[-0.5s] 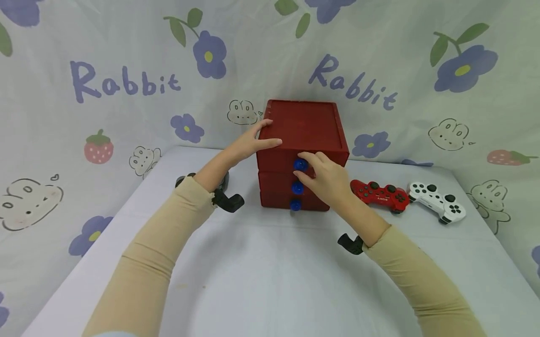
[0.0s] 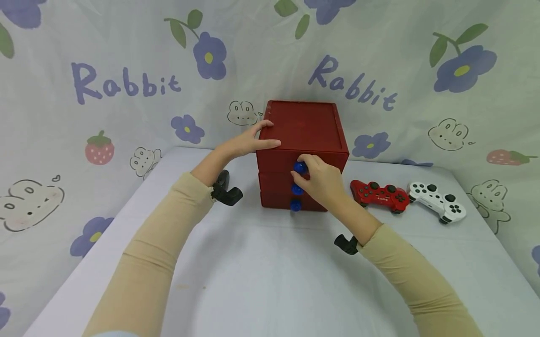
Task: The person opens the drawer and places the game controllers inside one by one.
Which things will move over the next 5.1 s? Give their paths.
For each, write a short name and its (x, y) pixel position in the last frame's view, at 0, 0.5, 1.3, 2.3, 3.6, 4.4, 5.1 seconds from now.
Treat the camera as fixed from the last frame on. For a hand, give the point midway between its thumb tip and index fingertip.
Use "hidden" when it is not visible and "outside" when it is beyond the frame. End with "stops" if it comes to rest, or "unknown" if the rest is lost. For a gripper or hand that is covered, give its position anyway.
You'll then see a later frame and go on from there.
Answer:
red top drawer with blue knob: (300, 164) (300, 173) (301, 195) (302, 226) (301, 232) stops
right hand: (287, 167) (287, 181) (288, 208) (288, 241) (338, 187) (370, 149) (374, 175)

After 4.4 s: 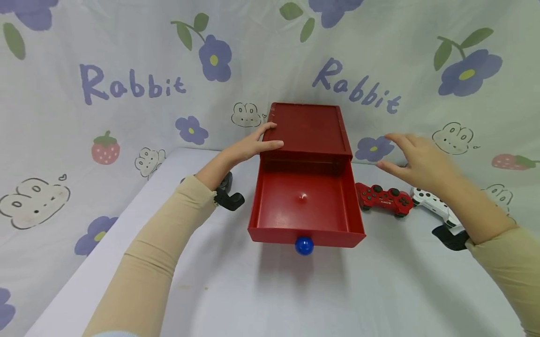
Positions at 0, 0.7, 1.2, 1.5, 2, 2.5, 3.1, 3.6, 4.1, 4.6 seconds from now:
red game controller: (384, 199) (384, 199) (384, 199) (385, 202) (383, 203) (379, 198) (379, 186) (382, 174) (382, 156) (380, 140)
right hand: (374, 151) (377, 177) (372, 194) (371, 199) (371, 201) (370, 197) (377, 186) (385, 171) (389, 149) (378, 133)

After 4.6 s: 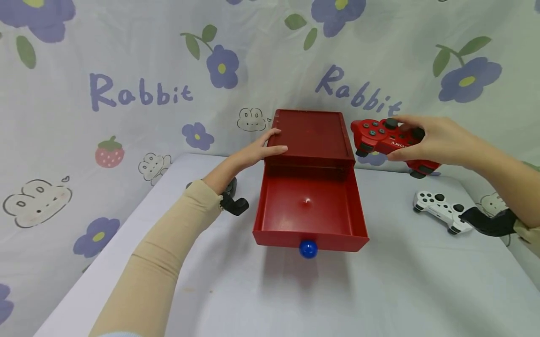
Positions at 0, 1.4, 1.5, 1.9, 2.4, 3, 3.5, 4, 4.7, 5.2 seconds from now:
red game controller: (394, 141) (331, 166) (328, 170) (319, 181) (317, 189) stops
right hand: (382, 136) (315, 167) (311, 171) (302, 183) (298, 191) (297, 195) (295, 197) (307, 186) (320, 192) (316, 221)

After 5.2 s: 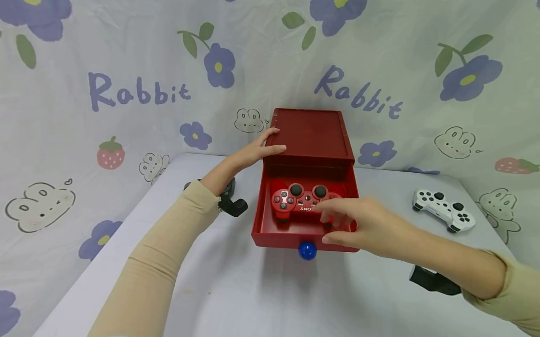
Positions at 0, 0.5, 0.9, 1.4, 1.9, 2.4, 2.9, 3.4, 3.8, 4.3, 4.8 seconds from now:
red top drawer with blue knob: (308, 238) (308, 238) (307, 237) (307, 218) (305, 195) (306, 177) (306, 168) stops
right hand: (309, 229) (300, 270) (293, 260) (294, 239) (292, 215) (293, 193) (293, 178) (293, 175) (297, 187) (296, 198) (290, 197)

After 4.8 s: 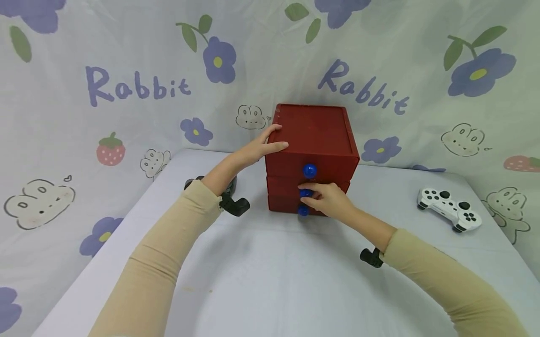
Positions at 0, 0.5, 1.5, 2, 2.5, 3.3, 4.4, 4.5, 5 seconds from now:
red middle drawer with blue knob: (305, 189) (306, 190) (306, 216) (306, 233) (306, 250) stops
right hand: (292, 195) (292, 198) (290, 236) (291, 254) (293, 273) (354, 214) (452, 192) (451, 195) (444, 207)

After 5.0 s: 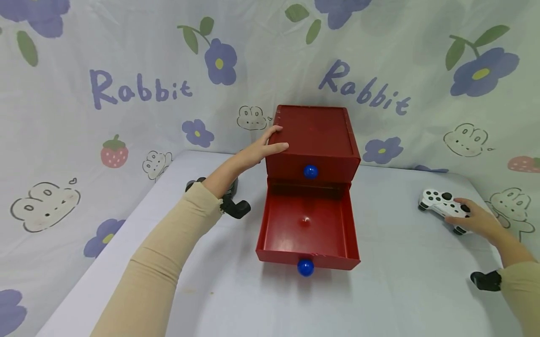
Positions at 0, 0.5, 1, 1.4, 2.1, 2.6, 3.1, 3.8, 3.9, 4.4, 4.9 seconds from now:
white game controller: (448, 208) (443, 209) (422, 193) (408, 194) (382, 202) (366, 208) (344, 212) (315, 213) (312, 214) (305, 220) (307, 229)
right hand: (446, 208) (442, 213) (422, 197) (405, 197) (385, 206) (371, 211) (347, 215) (316, 219) (313, 220) (303, 225) (302, 233)

